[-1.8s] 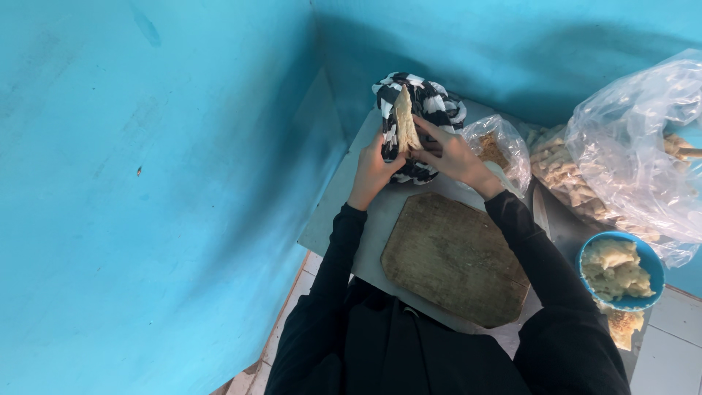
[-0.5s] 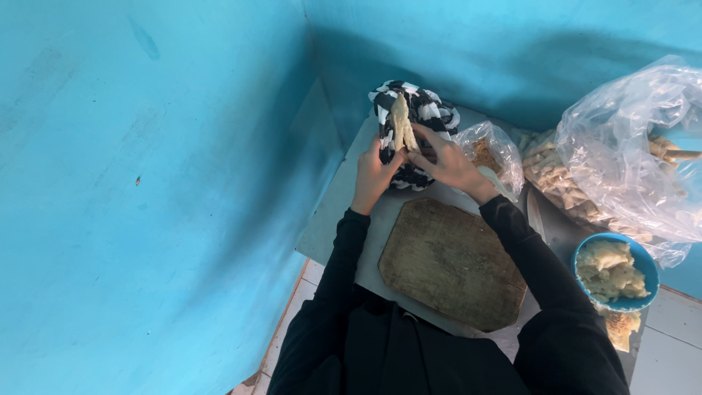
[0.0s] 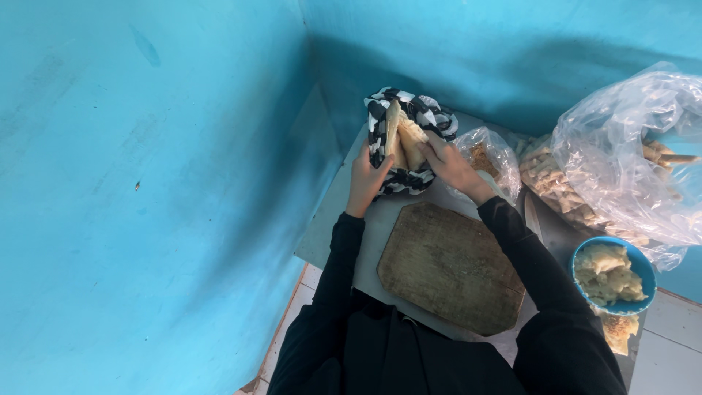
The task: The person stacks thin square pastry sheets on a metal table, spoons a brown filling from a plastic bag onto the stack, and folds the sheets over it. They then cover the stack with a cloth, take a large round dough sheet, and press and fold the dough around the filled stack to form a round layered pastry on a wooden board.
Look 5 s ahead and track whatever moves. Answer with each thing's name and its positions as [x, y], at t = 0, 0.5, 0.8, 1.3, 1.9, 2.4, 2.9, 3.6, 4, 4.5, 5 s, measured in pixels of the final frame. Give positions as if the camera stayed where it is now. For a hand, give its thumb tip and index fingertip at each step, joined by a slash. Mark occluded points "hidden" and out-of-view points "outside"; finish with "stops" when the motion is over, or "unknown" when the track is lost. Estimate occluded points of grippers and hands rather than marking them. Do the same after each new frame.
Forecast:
black and white striped plastic bag: [421, 125] [422, 122] [425, 126] [391, 170] [381, 169] [370, 164] [370, 151] [381, 142] [359, 146] [396, 147] [391, 149]
stack of round dough sheets: [410, 138] [412, 135] [404, 136] [404, 132] [415, 122] [454, 166] [484, 224] [458, 255] stops
left hand: [398, 147]/[387, 126] [392, 131]/[383, 119] [400, 140]/[386, 122] [368, 150]/[357, 139] [352, 164]/[335, 150] [350, 180]/[333, 163] [331, 178]/[320, 164] [386, 201]/[365, 162] [394, 184]/[328, 152] [387, 177]/[390, 149] [380, 169]/[346, 141]
right hand: [412, 140]/[415, 134] [414, 134]/[415, 131] [394, 154]/[406, 110] [408, 128]/[421, 134] [426, 114]/[438, 129] [488, 158]/[481, 153] [503, 260]/[501, 237] [409, 190]/[411, 165] [389, 157]/[379, 160] [412, 103]/[432, 61] [391, 163]/[405, 134]

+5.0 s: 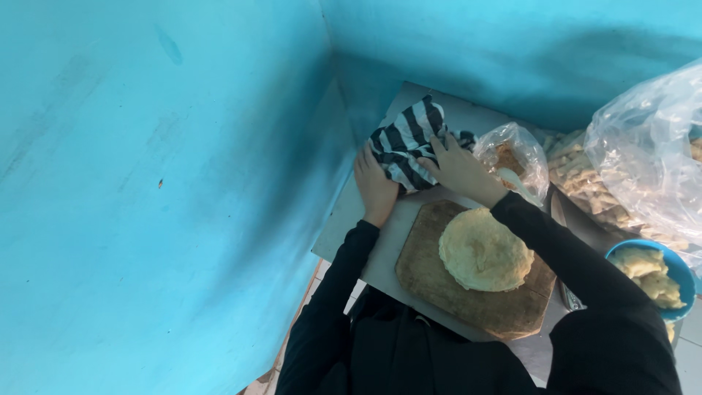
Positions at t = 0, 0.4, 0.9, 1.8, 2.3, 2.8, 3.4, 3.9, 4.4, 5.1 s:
black and white striped plastic bag: [412, 145] [399, 147] [408, 130] [419, 149] stops
stack of round dough sheets: [485, 250] [485, 250] [485, 250] [485, 250] [485, 250] [496, 272] [573, 316] [507, 284] [491, 288] [501, 276]
left hand: [403, 165]/[368, 136] [381, 157]/[364, 138] [402, 147]/[374, 123] [432, 216]/[411, 181] [430, 262]/[418, 237] [443, 263]/[432, 240] [450, 252]/[499, 251] [445, 266]/[491, 267] [433, 262]/[468, 264] [453, 284]/[492, 286]
right hand: [414, 159]/[429, 129] [404, 148]/[428, 126] [435, 112]/[420, 120] [506, 232]/[491, 222] [516, 267]/[536, 250] [518, 278]/[543, 262] [625, 352]/[668, 336] [552, 317]/[586, 296] [527, 300]/[549, 282] [468, 313]/[494, 309]

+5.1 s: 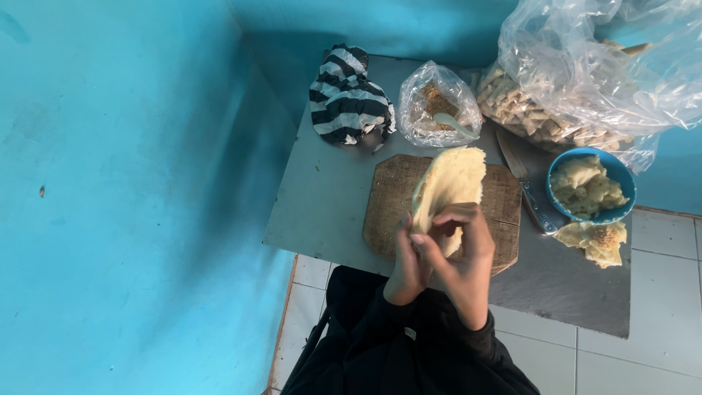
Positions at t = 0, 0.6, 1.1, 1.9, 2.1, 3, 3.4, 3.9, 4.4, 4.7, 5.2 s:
stack of round dough sheets: [448, 193] [442, 193] [433, 187] [428, 180] [425, 182] [428, 187] [428, 181] [424, 179] [428, 184] [422, 179] [424, 190]
left hand: [404, 216]/[446, 212] [406, 220]/[436, 206] [402, 208]/[438, 208] [420, 216]/[438, 210] [411, 211]/[436, 210] [399, 219]/[422, 199] [398, 201]/[432, 202] [402, 196]/[425, 181] [388, 193]/[423, 177] [395, 200]/[421, 177] [380, 197]/[414, 177]
right hand: [418, 232]/[442, 220] [437, 224]/[440, 214] [423, 231]/[430, 213] [426, 215]/[432, 205] [429, 209]/[432, 205] [432, 206]/[431, 200] [413, 203]/[426, 195] [413, 191]/[430, 180] [427, 181]/[438, 181] [407, 186]/[424, 175] [435, 171]/[441, 171]

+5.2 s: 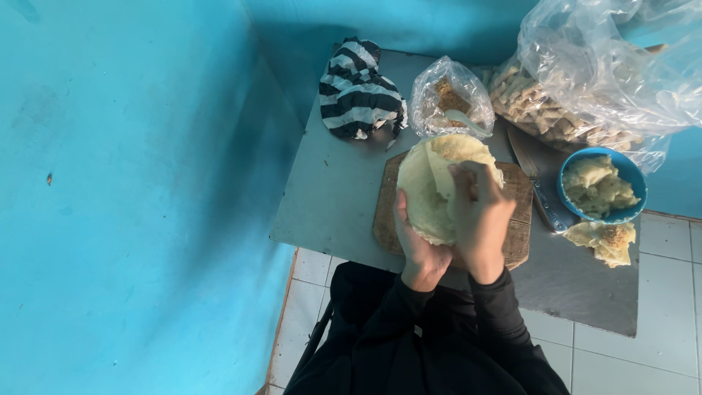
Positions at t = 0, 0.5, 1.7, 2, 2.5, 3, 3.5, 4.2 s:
stack of round dough sheets: [442, 188] [425, 187] [455, 206] [445, 196] [445, 193] [461, 199] [455, 201] [449, 193]
left hand: [397, 194]/[431, 175] [383, 208]/[408, 180] [413, 224]/[428, 213] [419, 222]/[428, 210] [405, 217]/[419, 202] [422, 225]/[424, 195] [420, 210]/[436, 197] [419, 220]/[433, 200]
right hand: [457, 169]/[463, 169] [442, 177]/[459, 173] [468, 211]/[477, 213] [453, 207]/[463, 200] [439, 198]/[448, 202] [469, 199]/[476, 203] [457, 208]/[466, 205] [446, 197]/[458, 191]

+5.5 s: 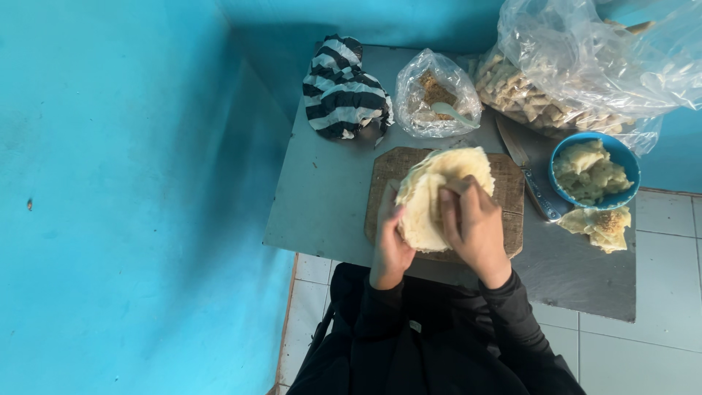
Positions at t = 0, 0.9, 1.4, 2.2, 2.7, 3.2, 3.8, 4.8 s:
stack of round dough sheets: [442, 197] [436, 194] [432, 192] [430, 193] [449, 190] [452, 186] [449, 188] [439, 187]
left hand: [399, 204]/[412, 186] [396, 195]/[417, 178] [388, 193]/[406, 178] [402, 185]/[405, 181] [410, 190]/[412, 185] [426, 199]/[425, 175] [412, 186]/[432, 174] [400, 189]/[418, 175]
right hand: [444, 193]/[451, 187] [451, 191]/[460, 178] [433, 185]/[445, 188] [441, 196]/[450, 197] [465, 190]/[471, 182] [437, 184]/[453, 175] [459, 184]/[473, 179] [453, 180]/[464, 180]

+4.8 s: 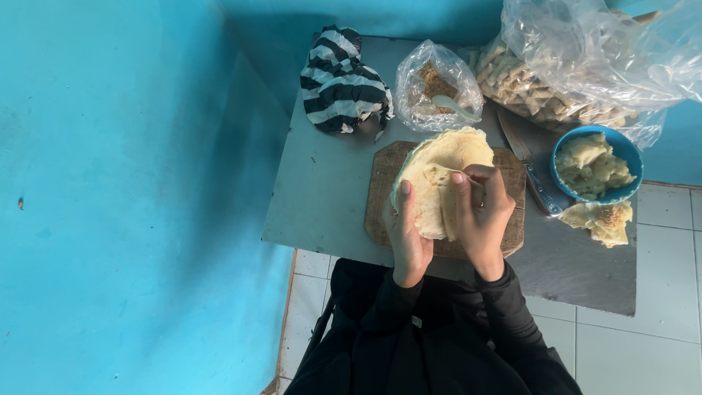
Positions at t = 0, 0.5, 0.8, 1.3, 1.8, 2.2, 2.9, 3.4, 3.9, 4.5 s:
stack of round dough sheets: [441, 182] [436, 181] [435, 181] [434, 182] [430, 182] [432, 183] [432, 186] [436, 191] [442, 195] [442, 204]
left hand: [402, 184]/[420, 170] [404, 188]/[416, 174] [408, 190]/[417, 173] [404, 191]/[414, 174] [399, 191]/[411, 176] [393, 194]/[407, 175] [396, 206]/[404, 186] [390, 199]/[411, 182] stops
right hand: [456, 175]/[466, 175] [425, 186]/[452, 165] [430, 181]/[448, 166] [453, 172]/[459, 165] [422, 190]/[454, 156] [448, 183]/[459, 175] [452, 194]/[454, 179] [451, 204]/[463, 187] [463, 213]/[476, 202] [477, 220]/[485, 205]

